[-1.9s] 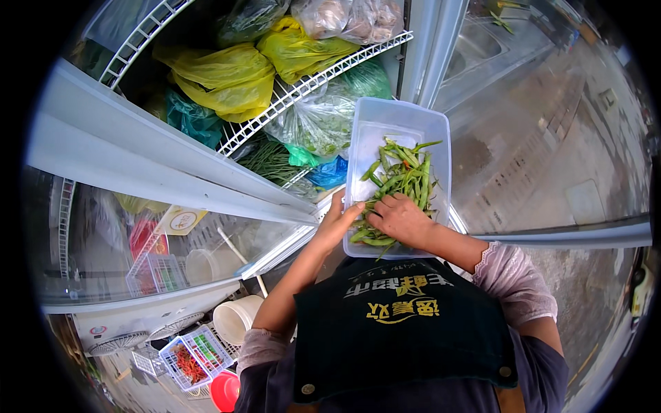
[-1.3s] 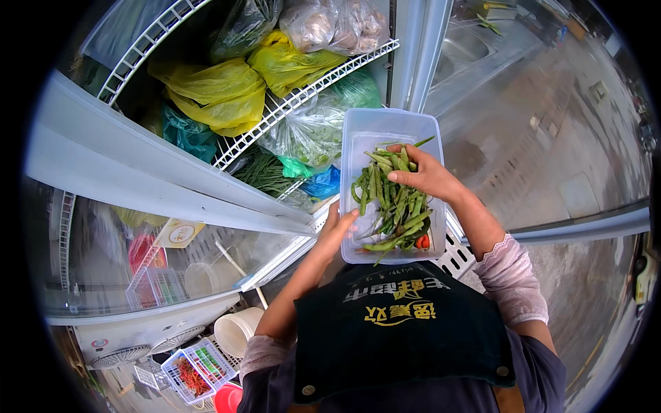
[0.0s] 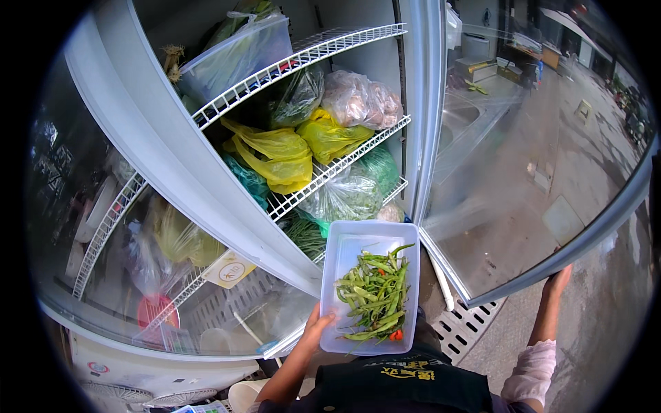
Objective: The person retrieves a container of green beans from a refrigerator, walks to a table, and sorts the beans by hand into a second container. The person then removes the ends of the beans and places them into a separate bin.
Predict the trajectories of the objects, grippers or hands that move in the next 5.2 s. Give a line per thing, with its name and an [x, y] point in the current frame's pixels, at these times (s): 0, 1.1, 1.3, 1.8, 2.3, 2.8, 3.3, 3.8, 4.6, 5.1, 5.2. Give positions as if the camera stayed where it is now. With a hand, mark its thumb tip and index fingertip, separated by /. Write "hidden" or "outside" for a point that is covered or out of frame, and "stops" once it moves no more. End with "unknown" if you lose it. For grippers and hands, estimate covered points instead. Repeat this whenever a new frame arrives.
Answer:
translucent plastic container of beans: [370, 287] [446, 323] [505, 287] [577, 217] [551, 180] [532, 119] [522, 100] [519, 94] [524, 85] [525, 71] [520, 68]
glass refrigerator door: [532, 165] [327, 173] [327, 173] [327, 173] [327, 173] [327, 173] hidden hidden hidden hidden hidden
left hand: [331, 315]/[330, 301] [418, 356]/[406, 341] [483, 316]/[473, 305] [566, 228]/[555, 225] [548, 187]/[539, 193] [533, 130]/[524, 129] [519, 105]/[513, 106] [515, 94]/[511, 96] [520, 83]/[520, 88] [520, 70]/[519, 72] [517, 68]/[515, 69]
right hand: [570, 255]/[564, 248] [538, 344]/[536, 343] [558, 337]/[556, 334] [587, 314]/[585, 313] [569, 313]/[567, 316] [573, 142]/[571, 143] [527, 105]/[529, 105] [525, 89]/[526, 87] [525, 66]/[525, 67] [526, 65]/[525, 64] [521, 62]/[521, 62]

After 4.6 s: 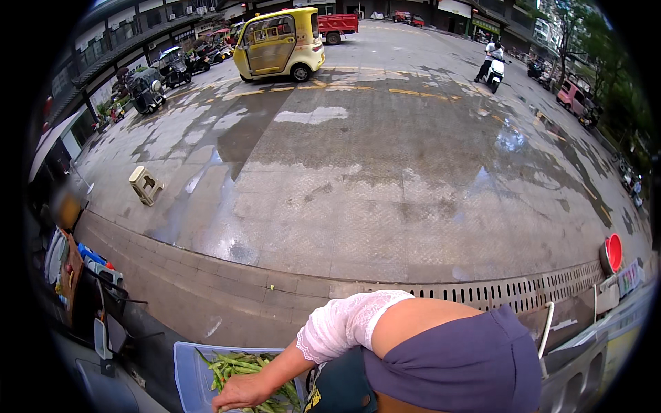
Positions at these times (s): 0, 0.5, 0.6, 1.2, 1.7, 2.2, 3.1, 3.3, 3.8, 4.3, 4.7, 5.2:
translucent plastic container of beans: [238, 382] [166, 362] [158, 373] [109, 374] [98, 382] hidden hidden hidden hidden [80, 360] [81, 320] [88, 279]
white plastic tub: [101, 337] [101, 337] [101, 337] [101, 337] [101, 337] [101, 337] [117, 346] [122, 348] [116, 352] [105, 346] [130, 353] [162, 342]
single green bean pod: hidden hidden hidden [84, 329] [79, 344] [80, 345] hidden hidden hidden hidden hidden hidden
left hand: [257, 402]/[258, 395] [185, 390]/[182, 387] [175, 397]/[174, 397] [118, 392]/[120, 396] [101, 392]/[106, 397] unknown
right hand: [228, 410]/[221, 406] [153, 363]/[149, 362] [142, 371]/[138, 371] [81, 323]/[81, 329] [78, 340]/[79, 346] [77, 340]/[76, 342] [121, 351]/[124, 352] [123, 352]/[127, 351] [119, 360]/[123, 362] [110, 369]/[113, 370] [133, 375]/[135, 376] [162, 358]/[164, 359]

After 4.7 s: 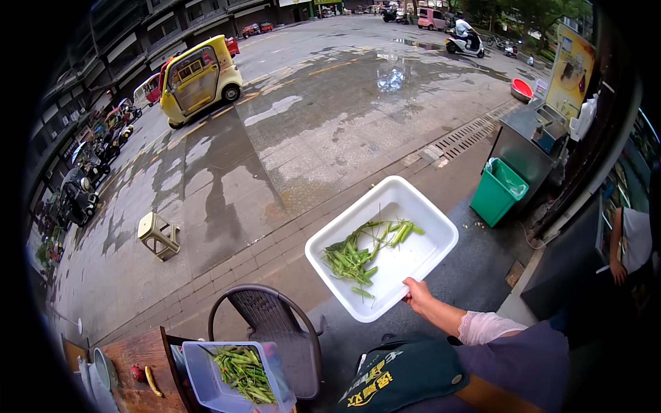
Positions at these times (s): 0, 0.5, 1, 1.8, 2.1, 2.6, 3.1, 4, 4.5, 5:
translucent plastic container of beans: [236, 376] [203, 288] [191, 242] [169, 330] [162, 343] [167, 358] [160, 356] [152, 356] stops
white plastic tub: [381, 248] [388, 197] [316, 164] [169, 230] [139, 264] [117, 339] [117, 360] stops
left hand: [257, 408]/[262, 400] [219, 313]/[219, 314] [209, 262]/[211, 268] [184, 327]/[194, 337] [178, 339]/[188, 346] [179, 347]/[189, 353] [174, 341]/[174, 359] [152, 349]/[156, 355] [165, 353]/[164, 358] [156, 357]/[157, 363]
right hand: [406, 280]/[404, 284] [399, 225]/[398, 229] [333, 176]/[334, 182] [192, 218]/[196, 217] [155, 250]/[158, 250] [120, 322]/[121, 321] [145, 341]/[147, 347] [165, 357]/[169, 358] [151, 357]/[154, 361] [152, 354]/[155, 359]

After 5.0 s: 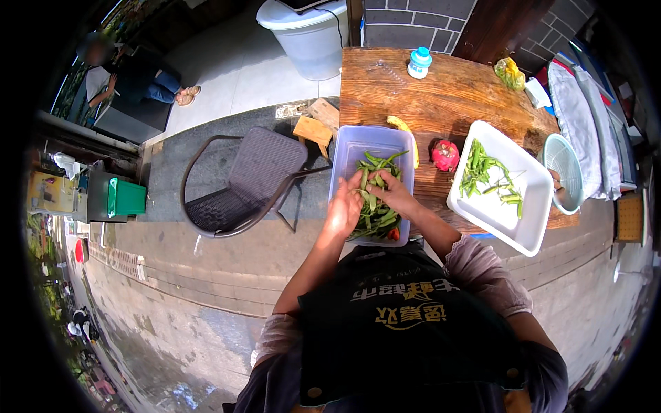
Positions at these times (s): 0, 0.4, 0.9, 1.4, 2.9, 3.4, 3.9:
handful of green beans: [369, 190] [385, 189] [439, 166] hidden hidden hidden hidden
handful of green beans: hidden hidden hidden hidden [370, 171] [434, 161] hidden
left hand: [340, 177]/[363, 172] [338, 185]/[356, 179] [358, 191]/[364, 185] [375, 208]/[361, 200] [365, 184]/[368, 179] [355, 191]/[352, 182] [376, 219]/[371, 214]
right hand: [369, 189]/[369, 181] [387, 181]/[383, 172] [431, 166]/[435, 151] [391, 181]/[389, 172] [381, 167]/[378, 167] [432, 156]/[428, 154] [405, 189]/[399, 184]

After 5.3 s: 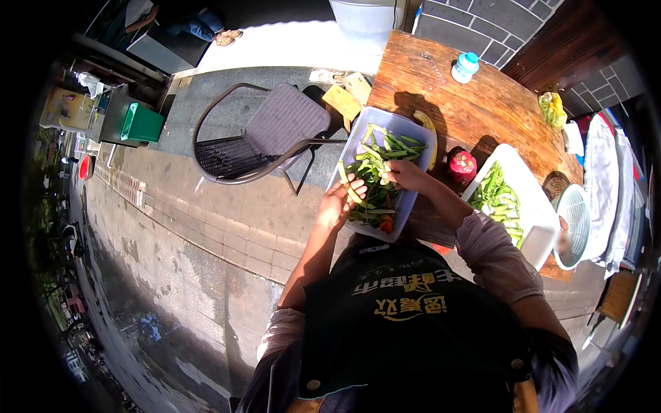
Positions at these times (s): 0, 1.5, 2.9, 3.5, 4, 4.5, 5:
handful of green beans: [385, 172] [484, 174] hidden hidden hidden hidden hidden
handful of green beans: hidden hidden hidden [384, 163] [448, 181] hidden hidden
left hand: [346, 182]/[354, 176] [369, 177]/[366, 168] [370, 154]/[365, 153] [382, 170]/[386, 175] [367, 179]/[372, 177] [338, 184]/[334, 182] [392, 219]/[403, 207]
right hand: [384, 174]/[388, 178] [479, 175]/[475, 169] [387, 153]/[393, 151] [384, 157]/[382, 159] [445, 186]/[452, 179] [420, 149]/[418, 147] [403, 146]/[404, 139]

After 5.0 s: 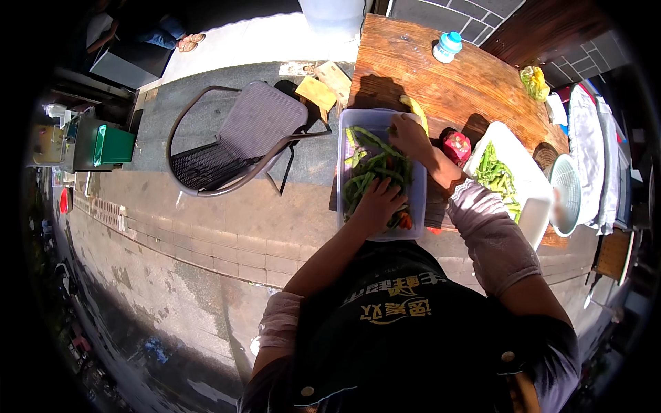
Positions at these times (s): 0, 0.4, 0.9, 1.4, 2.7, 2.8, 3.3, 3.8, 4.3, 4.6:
handful of green beans: hidden hidden [417, 163] [467, 176] hidden hidden hidden hidden hidden hidden
handful of green beans: hidden hidden hidden hidden hidden hidden [390, 186] [424, 163] [428, 164] hidden
left hand: [392, 209]/[402, 196] [361, 162]/[361, 156] [369, 202]/[369, 187] [355, 155]/[354, 142] [360, 158]/[357, 143] [360, 164]/[360, 157] [376, 195]/[369, 190] [372, 174]/[380, 169] [366, 160]/[370, 156] [364, 177]/[354, 164]
right hand: [394, 133]/[394, 125] [399, 160]/[401, 158] [406, 153]/[409, 139] [457, 156]/[446, 151] [394, 188]/[393, 187] [390, 204]/[389, 201] [396, 188]/[394, 179] [416, 167]/[415, 168] [424, 173]/[431, 158] [505, 184]/[509, 172]

